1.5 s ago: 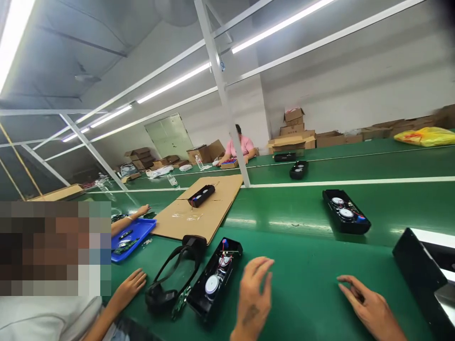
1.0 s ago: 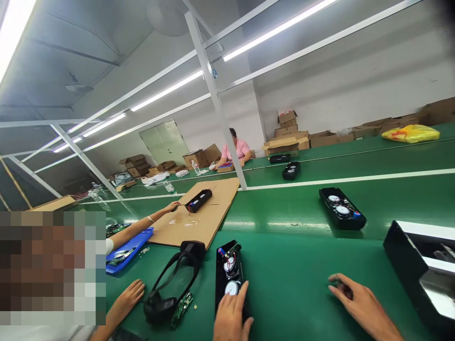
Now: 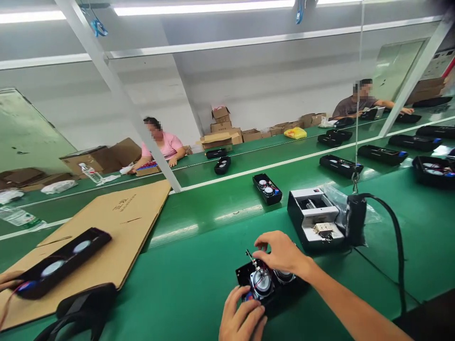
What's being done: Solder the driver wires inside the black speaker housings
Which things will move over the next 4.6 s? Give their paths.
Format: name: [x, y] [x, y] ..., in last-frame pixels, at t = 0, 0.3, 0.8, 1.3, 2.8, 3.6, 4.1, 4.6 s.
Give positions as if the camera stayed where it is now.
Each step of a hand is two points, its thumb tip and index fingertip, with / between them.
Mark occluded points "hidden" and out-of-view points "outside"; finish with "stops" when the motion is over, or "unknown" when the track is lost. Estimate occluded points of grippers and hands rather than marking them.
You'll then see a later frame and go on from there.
black speaker housing with two drivers: [270, 282] [271, 277] [271, 273] [272, 274] [264, 260] [272, 273] stops
black corded electric screwdriver: [356, 221] [356, 221] [356, 221] [356, 221] [356, 221] [356, 221] [358, 224] [344, 206]
left hand: [256, 311]/[261, 311] [255, 292]/[265, 290] [259, 305]/[266, 281] [261, 304]/[270, 292] [258, 273]/[255, 255] [260, 300]/[270, 291] [256, 297]/[264, 284] [259, 299]/[266, 281]
right hand: [258, 253]/[254, 250] [266, 255]/[259, 255] [281, 286]/[274, 295] [285, 301]/[272, 299] [264, 277]/[260, 265] [347, 225]/[360, 212] [343, 222]/[351, 225] [320, 202]/[330, 208]

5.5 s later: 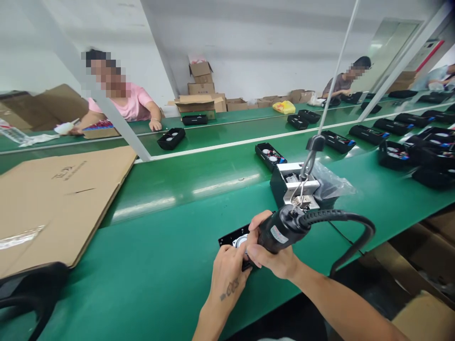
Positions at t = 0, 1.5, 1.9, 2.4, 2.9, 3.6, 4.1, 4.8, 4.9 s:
black corded electric screwdriver: [279, 232] [290, 235] [300, 237] [288, 236] [278, 237] [334, 209] [323, 185] [318, 223] [317, 223]
left hand: [243, 263]/[250, 254] [252, 262]/[251, 258] [250, 253]/[251, 265] [246, 261]/[252, 251] [244, 262]/[248, 262] [239, 262]/[243, 254] [260, 255]/[264, 239] [262, 253]/[263, 247] [262, 253]/[263, 247]
right hand: [246, 250]/[252, 231] [254, 248]/[260, 235] [262, 251]/[268, 235] [254, 250]/[261, 236] [247, 251]/[254, 239] [299, 208]/[306, 201] [308, 186]/[313, 185] [294, 224]/[298, 218] [292, 225]/[296, 219]

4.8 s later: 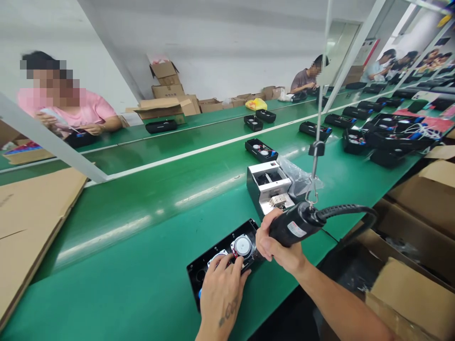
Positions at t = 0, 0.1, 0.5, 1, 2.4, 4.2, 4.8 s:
black speaker housing with two drivers: [226, 260] [225, 261] [220, 259] [224, 285] [217, 187] [173, 184] [173, 184]
black speaker housing with two drivers: hidden hidden hidden hidden hidden [149, 316] [214, 270]
black corded electric screwdriver: [290, 227] [288, 228] [284, 247] [308, 229] [293, 194] stops
left hand: [242, 267]/[243, 260] [242, 267]/[243, 261] [243, 266]/[244, 264] [235, 281]/[234, 262] [195, 214]/[199, 195] [192, 302]/[185, 265] [183, 314]/[197, 295]
right hand: [260, 240]/[266, 230] [258, 241]/[264, 231] [249, 255]/[257, 251] [276, 233]/[281, 228] [271, 240]/[267, 241] [269, 244]/[267, 242] [256, 261]/[235, 241]

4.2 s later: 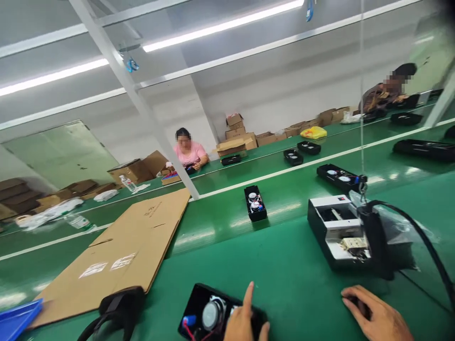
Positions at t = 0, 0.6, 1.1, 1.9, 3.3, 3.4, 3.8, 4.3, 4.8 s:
black speaker housing with two drivers: [223, 318] [278, 299] [284, 288] [283, 289] [277, 272] [276, 273] [277, 274] [278, 274] [283, 283]
left hand: [254, 327]/[248, 284] [254, 326]/[265, 315] [262, 320]/[264, 304] [269, 320]/[280, 297] [267, 289]/[266, 253] [267, 289]/[266, 254] [268, 291]/[268, 255] [268, 290]/[268, 256] [274, 314]/[277, 278]
right hand: [346, 301]/[342, 298] [327, 315]/[298, 277] [283, 303]/[280, 299] [297, 307]/[295, 319] [274, 292]/[268, 273] [274, 292]/[270, 274] [274, 294]/[269, 279] [273, 291]/[269, 280] [341, 245]/[341, 233]

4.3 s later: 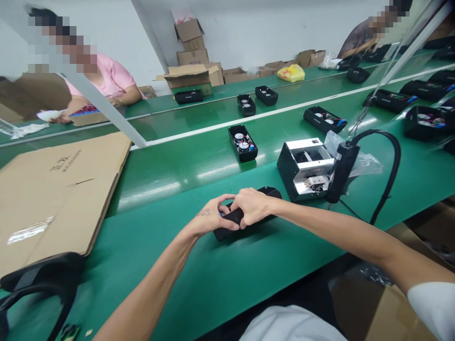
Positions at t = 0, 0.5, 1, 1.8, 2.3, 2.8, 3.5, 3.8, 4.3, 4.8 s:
black speaker housing with two drivers: [247, 214] [251, 220] [250, 225] [267, 224] [261, 231] [261, 227] [265, 224] stops
black corded electric screwdriver: [341, 172] [341, 172] [347, 181] [359, 176] [316, 221] [295, 232] [383, 155] [346, 156] [418, 159] [354, 149]
left hand: [238, 229]/[237, 200] [241, 244]/[245, 217] [239, 240]/[248, 231] [255, 245]/[267, 232] [259, 246]/[265, 240] [259, 243]/[265, 247] [252, 244]/[263, 231] [253, 244]/[264, 232] [257, 243]/[264, 241] [257, 242]/[263, 241]
right hand: [241, 228]/[238, 220] [320, 182]/[323, 171] [329, 180]/[331, 178] [324, 183]/[330, 178] [273, 236]/[274, 221] [261, 249]/[269, 243] [343, 154]/[352, 148] [319, 162]/[326, 158] [358, 160]/[372, 158] [324, 154]/[331, 151]

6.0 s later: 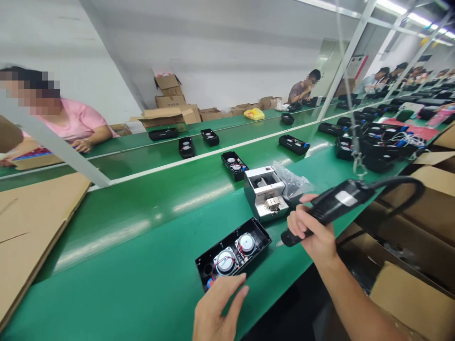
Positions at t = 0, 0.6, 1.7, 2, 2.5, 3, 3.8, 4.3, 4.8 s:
black speaker housing with two drivers: [234, 256] [234, 256] [233, 253] [233, 252] [232, 251] [232, 251] [223, 233] [225, 240] [220, 233]
black corded electric screwdriver: [331, 207] [335, 235] [311, 221] [293, 221] [286, 225] [275, 239] [286, 198] stops
left hand: [243, 291]/[246, 276] [264, 294]/[264, 297] [245, 270]/[243, 248] [240, 266]/[245, 257] [240, 265]/[246, 262] [243, 266]/[246, 263] [196, 230]/[206, 231] [200, 254]/[197, 240] [202, 257]/[194, 234]
right hand: [298, 212]/[303, 203] [308, 240]/[309, 231] [279, 225]/[284, 217] [263, 228]/[268, 220] [258, 233]/[263, 227] [247, 245]/[254, 241] [291, 223]/[303, 213] [246, 245]/[248, 238] [245, 247]/[241, 237]

